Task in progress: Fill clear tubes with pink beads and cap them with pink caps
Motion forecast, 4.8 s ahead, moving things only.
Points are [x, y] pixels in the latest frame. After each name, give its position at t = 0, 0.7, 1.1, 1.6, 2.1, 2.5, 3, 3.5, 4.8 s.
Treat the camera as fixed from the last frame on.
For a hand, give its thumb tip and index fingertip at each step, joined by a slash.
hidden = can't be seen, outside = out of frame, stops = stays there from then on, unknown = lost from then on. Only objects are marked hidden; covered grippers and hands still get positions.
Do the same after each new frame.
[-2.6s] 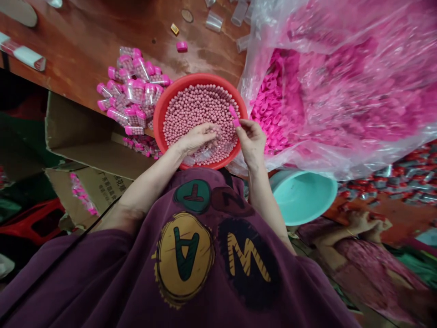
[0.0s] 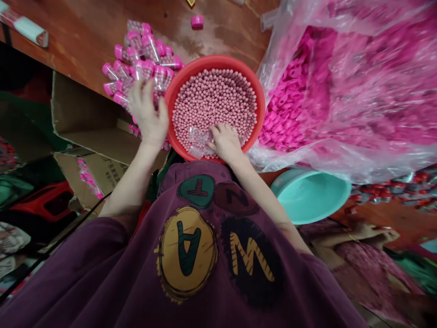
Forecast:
clear plastic tube: [210, 138] [218, 116] [225, 122] [230, 122] [223, 126] [224, 127] [225, 126] [221, 135] [168, 96]
pink flip cap: hidden hidden [270, 131] [248, 107] [230, 112] [229, 114] [231, 113] [226, 121] [174, 86]
left hand: [167, 95]/[161, 87] [217, 118]/[221, 119] [228, 129]/[235, 120] [232, 123]/[237, 119] [230, 121]/[232, 125] [229, 120]/[231, 125] [235, 121]/[234, 125] [238, 128]/[231, 133] [180, 88]/[178, 96]
right hand: [209, 140]/[207, 129] [275, 122]/[269, 129] [268, 122]/[267, 129] [248, 114]/[241, 108] [237, 120]/[233, 112] [237, 120]/[230, 115] [238, 119]/[230, 118] [233, 127]/[224, 128] [214, 136]/[219, 121]

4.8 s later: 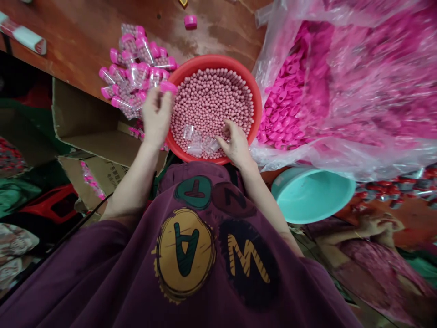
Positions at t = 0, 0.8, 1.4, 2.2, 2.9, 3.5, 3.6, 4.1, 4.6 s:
clear plastic tube: [214, 144] [215, 122] [226, 121] [228, 117] [221, 127] [220, 130] [220, 130] [220, 132] [218, 135]
pink flip cap: hidden hidden hidden hidden [236, 125] [231, 119] [234, 119] [229, 123] [226, 126]
left hand: [174, 89]/[173, 97] [212, 123]/[219, 110] [224, 126]/[230, 123] [231, 121]/[234, 115] [224, 107]/[231, 122] [225, 121]/[225, 129] [226, 120]/[226, 129] [233, 122]/[230, 128] [231, 126]/[224, 134]
right hand: [211, 136]/[216, 121] [214, 119]/[216, 120] [267, 109]/[263, 113] unknown

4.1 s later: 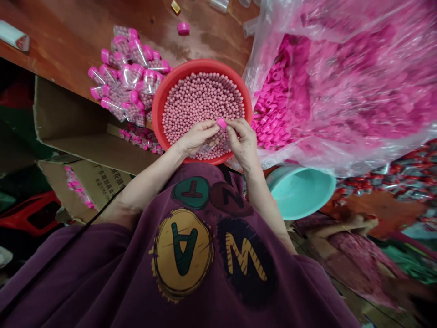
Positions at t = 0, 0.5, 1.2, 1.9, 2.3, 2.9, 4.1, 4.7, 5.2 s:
clear plastic tube: [214, 133] [212, 135] [213, 138] [211, 136] [209, 134] [215, 132] [119, 122] hidden hidden
pink flip cap: [222, 124] [220, 126] [220, 131] [219, 129] [216, 131] [221, 125] [125, 115] hidden hidden
clear plastic tube: hidden hidden hidden hidden hidden hidden [196, 131] [190, 107] [219, 124]
left hand: [226, 123]/[223, 129] [224, 127]/[218, 135] [226, 138]/[216, 141] [225, 136]/[213, 141] [223, 142]/[218, 135] [228, 130]/[221, 131] [169, 112]/[168, 105] [198, 117]/[201, 114] [219, 131]/[223, 128]
right hand: [226, 126]/[218, 122] [225, 132]/[215, 123] [223, 137]/[214, 129] [223, 135]/[214, 127] [221, 136]/[212, 129] [223, 130]/[221, 121] [199, 133]/[191, 123] [239, 126]/[237, 120] [251, 125]/[252, 119]

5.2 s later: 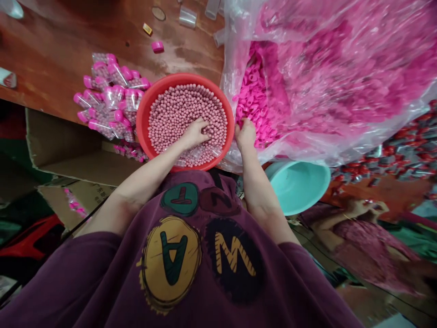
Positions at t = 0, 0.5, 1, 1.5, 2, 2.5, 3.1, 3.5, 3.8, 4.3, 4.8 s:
clear plastic tube: [205, 130] [204, 126] [197, 134] [200, 134] [197, 130] [195, 133] [195, 136] [194, 140] [195, 140] [196, 142] [97, 155]
pink flip cap: hidden hidden [240, 124] [250, 114] [205, 127] [200, 126] [200, 130] [201, 132] [199, 131] [197, 134] [102, 151]
left hand: [206, 137]/[209, 133] [207, 131]/[210, 122] [201, 126]/[202, 132] [200, 123]/[203, 128] [204, 133]/[203, 131] [204, 131]/[201, 132] [205, 130]/[204, 134] [202, 134]/[199, 135] [202, 134]/[199, 138] [201, 134]/[200, 140] [147, 134]/[145, 126]
right hand: [237, 126]/[237, 120] [249, 120]/[247, 119] [234, 123]/[232, 124] [242, 113]/[243, 106] [207, 131]/[202, 124] [203, 128]/[197, 124] [204, 135]/[194, 127] [205, 134]/[210, 119] [190, 152]/[195, 127] [191, 148]/[194, 133] [188, 150]/[189, 142]

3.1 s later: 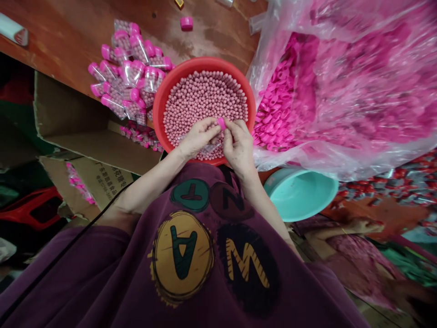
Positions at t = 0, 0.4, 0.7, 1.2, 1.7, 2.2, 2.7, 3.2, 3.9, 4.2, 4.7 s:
clear plastic tube: [214, 128] [211, 132] [212, 132] [211, 135] [113, 133] hidden hidden hidden hidden hidden hidden
pink flip cap: [221, 123] [220, 125] [217, 124] [214, 127] [118, 130] hidden hidden hidden hidden hidden hidden
clear plastic tube: hidden hidden hidden hidden [203, 141] [213, 128] [207, 114] [220, 122] [220, 125] [211, 129] [212, 131]
pink flip cap: hidden hidden hidden hidden hidden hidden hidden hidden [245, 113] [219, 118] [221, 123]
left hand: [227, 124]/[223, 127] [222, 128]/[217, 129] [220, 128]/[217, 131] [219, 128]/[217, 133] [167, 119]/[165, 110] [207, 130]/[213, 122] [205, 122]/[211, 117] [221, 128]/[226, 123] [225, 124]/[227, 124] [218, 121]/[218, 124] [217, 122]/[217, 127]
right hand: [225, 128]/[215, 118] [225, 128]/[231, 113] [204, 144]/[214, 119] [204, 141]/[210, 125] [201, 142]/[202, 134] [209, 137]/[211, 117] [222, 128]/[222, 117] [259, 116]/[253, 115] [243, 111]/[243, 107] [220, 126]/[212, 115] [223, 124]/[218, 117]

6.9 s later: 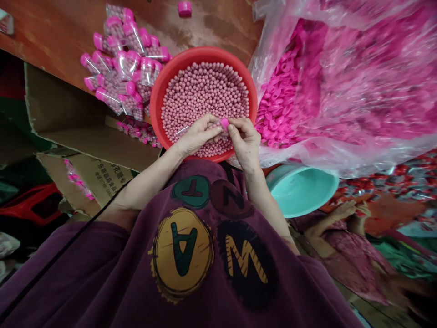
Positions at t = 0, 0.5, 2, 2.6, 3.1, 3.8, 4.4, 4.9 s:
pink flip cap: [225, 123] [221, 122] [222, 122] [216, 125] hidden hidden hidden hidden
clear plastic tube: hidden hidden hidden hidden [183, 133] [203, 114] [212, 118] [218, 115]
pink flip cap: hidden hidden hidden hidden hidden hidden [270, 119] [236, 109]
left hand: [229, 124]/[220, 124] [226, 120]/[216, 123] [220, 123]/[215, 123] [220, 126]/[215, 128] unknown
right hand: [228, 125]/[223, 122] [225, 126]/[218, 118] [217, 128]/[228, 107] [203, 139]/[212, 121] [192, 137]/[185, 125] [222, 127]/[213, 112] [268, 115]/[267, 114] [236, 105]/[235, 91]

